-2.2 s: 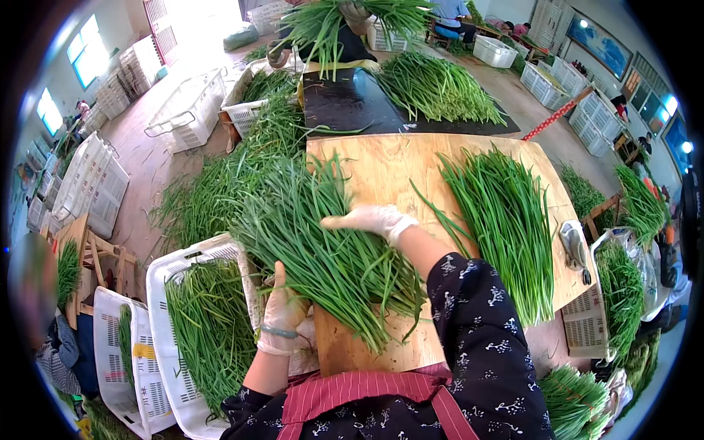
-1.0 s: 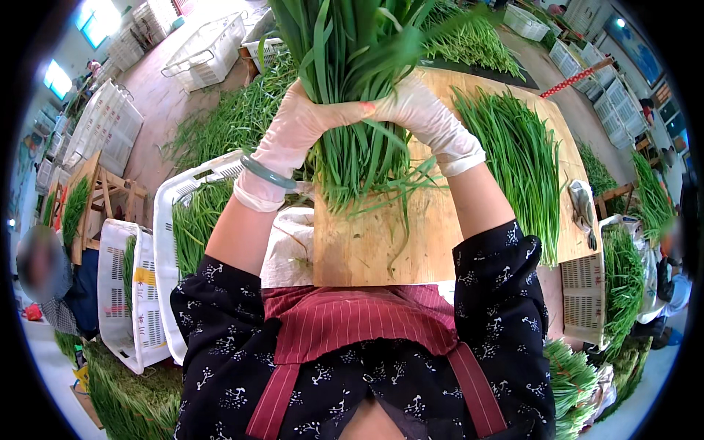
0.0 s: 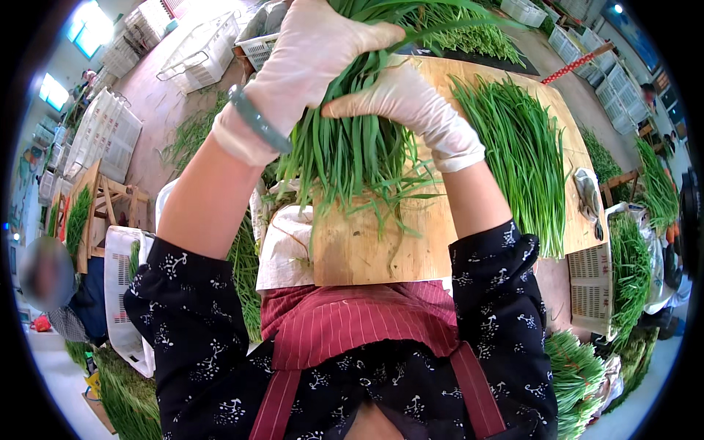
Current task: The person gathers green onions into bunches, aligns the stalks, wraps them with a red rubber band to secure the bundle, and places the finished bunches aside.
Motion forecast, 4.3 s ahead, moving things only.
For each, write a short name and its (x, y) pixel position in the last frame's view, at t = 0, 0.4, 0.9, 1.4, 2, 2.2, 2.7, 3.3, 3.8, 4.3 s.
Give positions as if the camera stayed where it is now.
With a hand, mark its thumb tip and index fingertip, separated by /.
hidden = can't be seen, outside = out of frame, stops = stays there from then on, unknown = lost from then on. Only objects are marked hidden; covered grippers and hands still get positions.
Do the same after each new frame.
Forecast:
bunch of green onions: (352, 115) (301, 103) (185, 75) (198, 133) (192, 130) (182, 124) (185, 146) (175, 196) (157, 168) (167, 184)
left hand: (411, 30)/outside outside (112, 29)/(122, 22) (104, 99)/(115, 88) (100, 114)/(107, 107) (95, 128)/(99, 118) (107, 173)/(113, 159) (87, 196)/(90, 181) (100, 162)/(102, 145) (86, 188)/(90, 176)
right hand: (330, 113)/(335, 72) (339, 177)/(366, 138) (393, 210)/(374, 189) (298, 127)/(260, 140) (337, 131)/(335, 126) (267, 105)/(265, 95) (249, 155)/(241, 140) (355, 248)/(332, 226) (214, 229)/(199, 220) (370, 166)/(359, 158)

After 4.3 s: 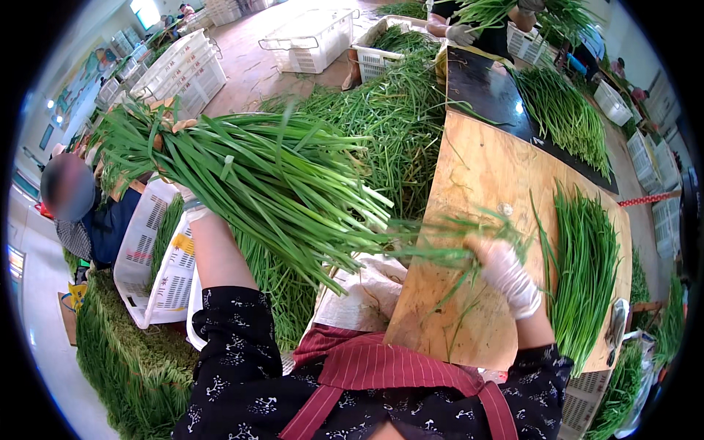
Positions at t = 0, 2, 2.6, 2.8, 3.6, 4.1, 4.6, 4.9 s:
bunch of green onions: (259, 181) (222, 215) (213, 220) (206, 227) (215, 220) (223, 222) (227, 228) (239, 221)
left hand: (155, 142)/(165, 130) (104, 166)/(109, 151) (110, 200)/(108, 185) (91, 199)/(90, 186) (115, 185)/(115, 174) (154, 190)/(154, 179) (186, 202)/(186, 192) (196, 203)/(196, 194)
right hand: (474, 254)/(468, 244) (433, 107)/(441, 94) (365, 142)/(360, 142) (428, 164)/(439, 160) (409, 211)/(410, 207) (449, 169)/(435, 164) (394, 155)/(385, 148) (335, 200)/(322, 179)

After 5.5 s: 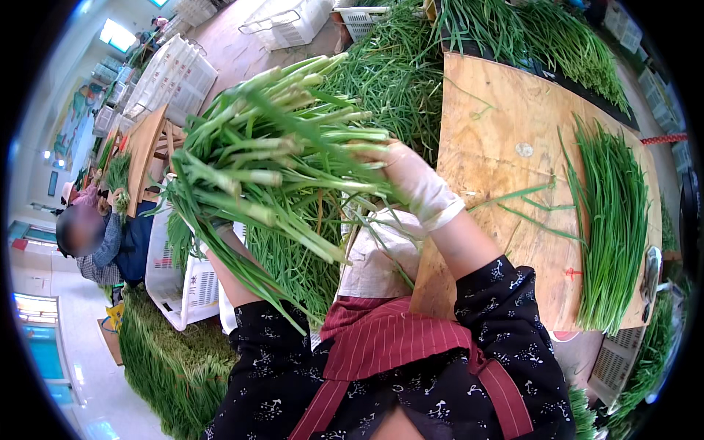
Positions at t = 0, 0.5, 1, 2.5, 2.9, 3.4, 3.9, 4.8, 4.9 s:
bunch of green onions: (259, 165) (273, 154) (290, 140) (282, 157) (281, 181) (274, 167) (268, 169) (269, 182) (269, 182)
left hand: (179, 176)/(180, 169) (193, 169)/(196, 161) (216, 170)/(211, 164) (214, 199)/(209, 191) (201, 202)/(201, 193) (187, 204)/(192, 194) (182, 202)/(188, 193) (173, 209)/(176, 201) (173, 208)/(176, 200)
right hand: (358, 140)/(348, 139) (335, 161)/(333, 140) (487, 67)/(488, 80) (458, 60)/(443, 63) (362, 138)/(349, 123) (451, 92)/(446, 77) (358, 115)/(383, 103) (358, 169)/(350, 168) (362, 172)/(356, 172)

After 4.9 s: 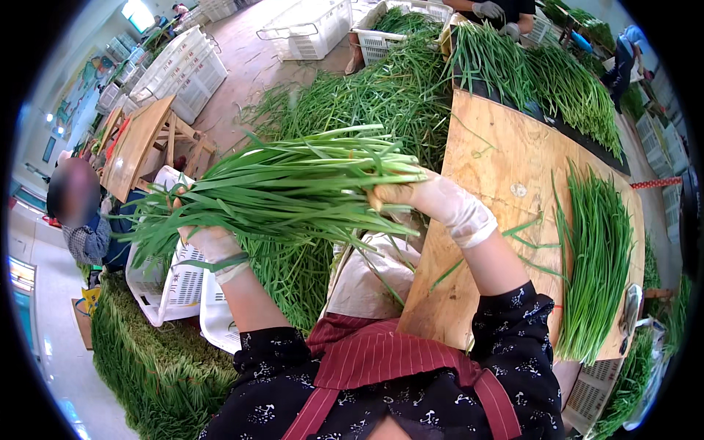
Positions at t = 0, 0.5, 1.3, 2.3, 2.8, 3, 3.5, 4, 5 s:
bunch of green onions: (280, 192) (273, 189) (275, 197) (270, 189) (272, 203) (274, 204) (281, 202) (270, 207) (281, 181)
left hand: (176, 202)/(180, 193) (167, 210)/(171, 203) (170, 211)/(176, 201) (163, 212)/(167, 204) (172, 205)/(176, 194) (174, 201)/(180, 192) (183, 194)/(189, 184) (175, 194)/(183, 183) (184, 145)/(188, 138)
right hand: (375, 196)/(368, 196) (535, 134)/(533, 125) (429, 161)/(426, 157) (515, 211)/(498, 207) (375, 185)/(366, 167) (365, 186)/(367, 177) (387, 70)/(387, 68) (346, 199)/(333, 196) unknown

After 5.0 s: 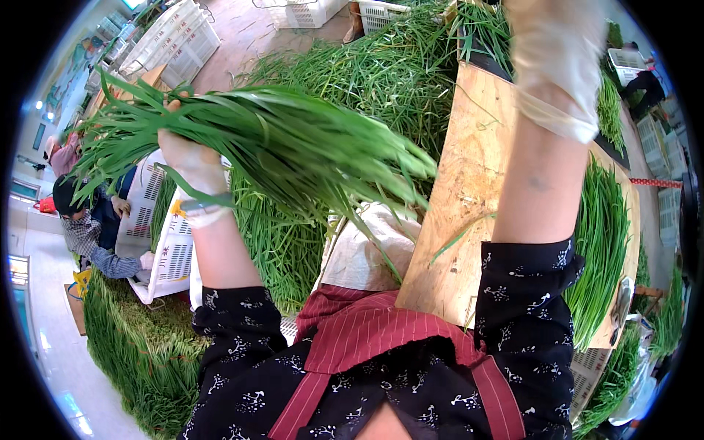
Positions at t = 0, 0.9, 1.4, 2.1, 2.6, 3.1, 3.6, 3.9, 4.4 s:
bunch of green onions: (275, 143) (257, 115) (258, 108) (259, 90) (260, 80) (264, 79) (266, 78) (271, 80) (274, 81)
left hand: (172, 107)/(177, 99) (147, 124)/(155, 114) (155, 115)/(164, 102) (180, 90)/(172, 80) (180, 82)/(167, 73) (179, 91)/(172, 84) (194, 93)/(185, 86) (192, 95)/(186, 87) (191, 99)/(177, 91)

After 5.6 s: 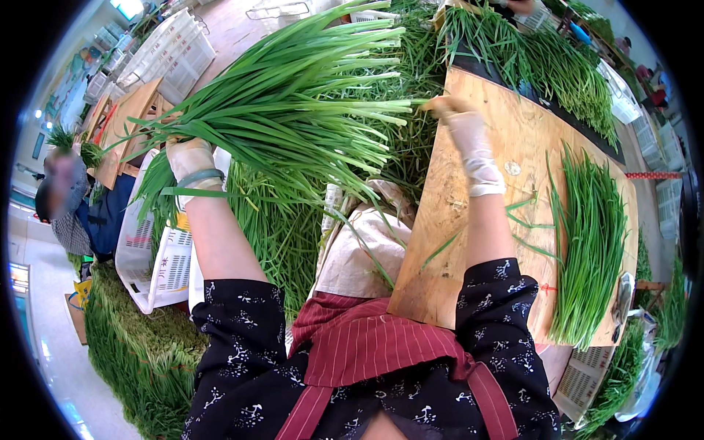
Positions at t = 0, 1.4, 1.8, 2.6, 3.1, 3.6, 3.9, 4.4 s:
bunch of green onions: (275, 104) (243, 51) (252, 28) (342, 2) (502, 45) (421, 210) (428, 214) (417, 220)
left hand: (184, 121)/(182, 115) (155, 30)/(143, 38) (159, 14)/(150, 10) unknown
right hand: (432, 102)/(430, 103) (451, 216)/(466, 185) (401, 151)/(415, 122) (284, 73)/(318, 65) (572, 93)/(571, 80) (594, 176)/(592, 176) (573, 78)/(569, 66) (515, 269)/(513, 264)

